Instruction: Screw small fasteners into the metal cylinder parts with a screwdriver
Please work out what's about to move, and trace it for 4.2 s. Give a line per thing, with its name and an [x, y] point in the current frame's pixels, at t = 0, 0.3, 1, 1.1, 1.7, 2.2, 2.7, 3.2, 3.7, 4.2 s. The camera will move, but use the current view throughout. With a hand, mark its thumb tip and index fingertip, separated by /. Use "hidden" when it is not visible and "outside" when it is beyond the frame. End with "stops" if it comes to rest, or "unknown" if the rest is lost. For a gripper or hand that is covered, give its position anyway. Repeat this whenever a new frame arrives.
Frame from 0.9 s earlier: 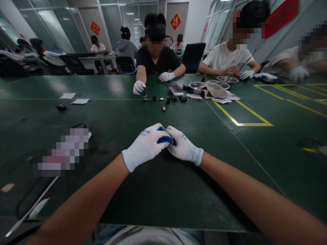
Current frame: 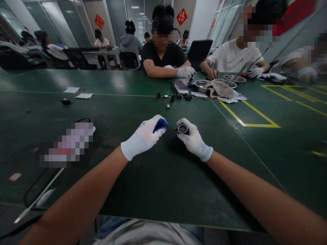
black metal cylinder part with silver rim: [182, 129] [181, 130] [176, 135] [176, 136] [178, 135] [177, 135] [178, 128] [179, 130] stops
left hand: [165, 129]/[167, 127] [168, 131]/[169, 127] [172, 135]/[177, 131] [172, 135]/[177, 132] [175, 136]/[178, 135] [175, 135]/[174, 135] [169, 144]/[169, 138] [169, 145]/[171, 138] [167, 140]/[169, 137] [169, 130]/[172, 126]
right hand: [178, 135]/[176, 130] [177, 136]/[175, 131] [173, 141]/[175, 138] [173, 141]/[175, 138] [171, 139]/[173, 138] [170, 138]/[172, 137] [175, 134]/[172, 129] [175, 136]/[173, 131] [174, 135]/[173, 133] [172, 134]/[172, 132]

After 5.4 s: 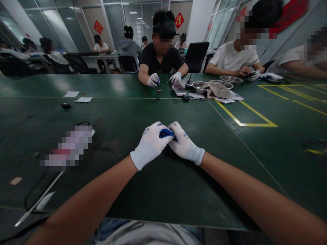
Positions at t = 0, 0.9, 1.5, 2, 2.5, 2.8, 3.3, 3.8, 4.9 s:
black metal cylinder part with silver rim: [173, 135] [180, 130] [180, 132] [180, 130] [189, 125] [192, 122] [172, 127] [159, 123] [160, 123]
left hand: [170, 136]/[170, 136] [151, 109]/[142, 101] [158, 92]/[156, 95] [178, 103]/[179, 102] [178, 128]/[182, 125] [177, 137]/[183, 131] [168, 135]/[171, 124] [161, 129]/[160, 121] [162, 128]/[160, 122]
right hand: [167, 140]/[167, 137] [174, 132]/[175, 129] [175, 131]/[174, 132] [174, 131]/[173, 130] [182, 126]/[184, 124] [185, 122]/[187, 121] [167, 128]/[165, 116] [171, 135]/[171, 134] [176, 133]/[174, 132]

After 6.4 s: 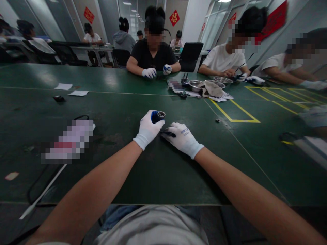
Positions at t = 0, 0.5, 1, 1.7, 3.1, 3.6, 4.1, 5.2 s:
small metal ring piece: [164, 132] [166, 130] [185, 126] [210, 121] stops
bunch of small metal fasteners: [172, 130] [172, 130] [172, 130] [172, 129] [183, 128] [184, 128] [183, 128] hidden
right hand: [162, 134]/[162, 134] [167, 129]/[164, 129] [207, 118]/[208, 117] [174, 139]/[174, 129] [183, 141]/[182, 131] [183, 137]/[186, 126] [181, 138]/[184, 126] [176, 138]/[179, 127]

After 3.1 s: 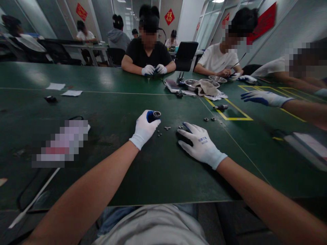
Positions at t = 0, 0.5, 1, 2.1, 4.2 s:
right hand: [179, 140]/[179, 130] [180, 136]/[182, 125] [178, 137]/[181, 125] [173, 137]/[176, 126] unknown

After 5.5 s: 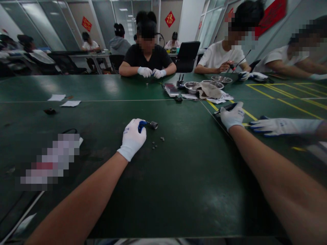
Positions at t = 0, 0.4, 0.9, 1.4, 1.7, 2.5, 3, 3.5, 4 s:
black metal cylinder part with silver rim: [153, 125] [155, 121] [155, 121] [155, 121] [155, 121] [147, 100] [154, 102] stops
black metal cylinder part with silver rim: [227, 109] [178, 133] [170, 136] [173, 134] [169, 137] [184, 126] [185, 127] [173, 135] [168, 140]
left hand: [143, 127]/[145, 124] [165, 139]/[162, 120] [162, 132]/[161, 133] [153, 124]/[155, 129] [163, 130]/[163, 127] [150, 102]/[147, 99] [151, 114]/[150, 112] [154, 143]/[156, 140] [154, 134]/[157, 130]
right hand: [221, 109]/[229, 105] [174, 125]/[180, 127] [168, 125]/[175, 129] [172, 125]/[177, 128] [165, 128]/[170, 132] [176, 122]/[178, 127] [174, 125]/[182, 122] [165, 135]/[169, 126] [164, 142]/[163, 139]

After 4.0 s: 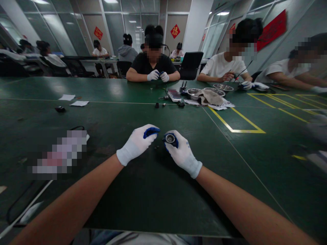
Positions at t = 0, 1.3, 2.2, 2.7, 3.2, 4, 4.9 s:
black metal cylinder part with silver rim: [170, 139] [167, 145] [170, 142] [170, 144] stops
left hand: [156, 135]/[160, 131] [165, 145]/[164, 150] [159, 142]/[161, 140] [165, 143]/[168, 141] [166, 147]/[168, 150] [155, 149]/[156, 147] [167, 146]/[169, 148]
right hand: [166, 143]/[165, 140] [160, 148]/[161, 147] [165, 146]/[165, 142] [165, 148]/[167, 145] [161, 150]/[165, 149] [165, 149]/[164, 146] [162, 148]/[164, 148]

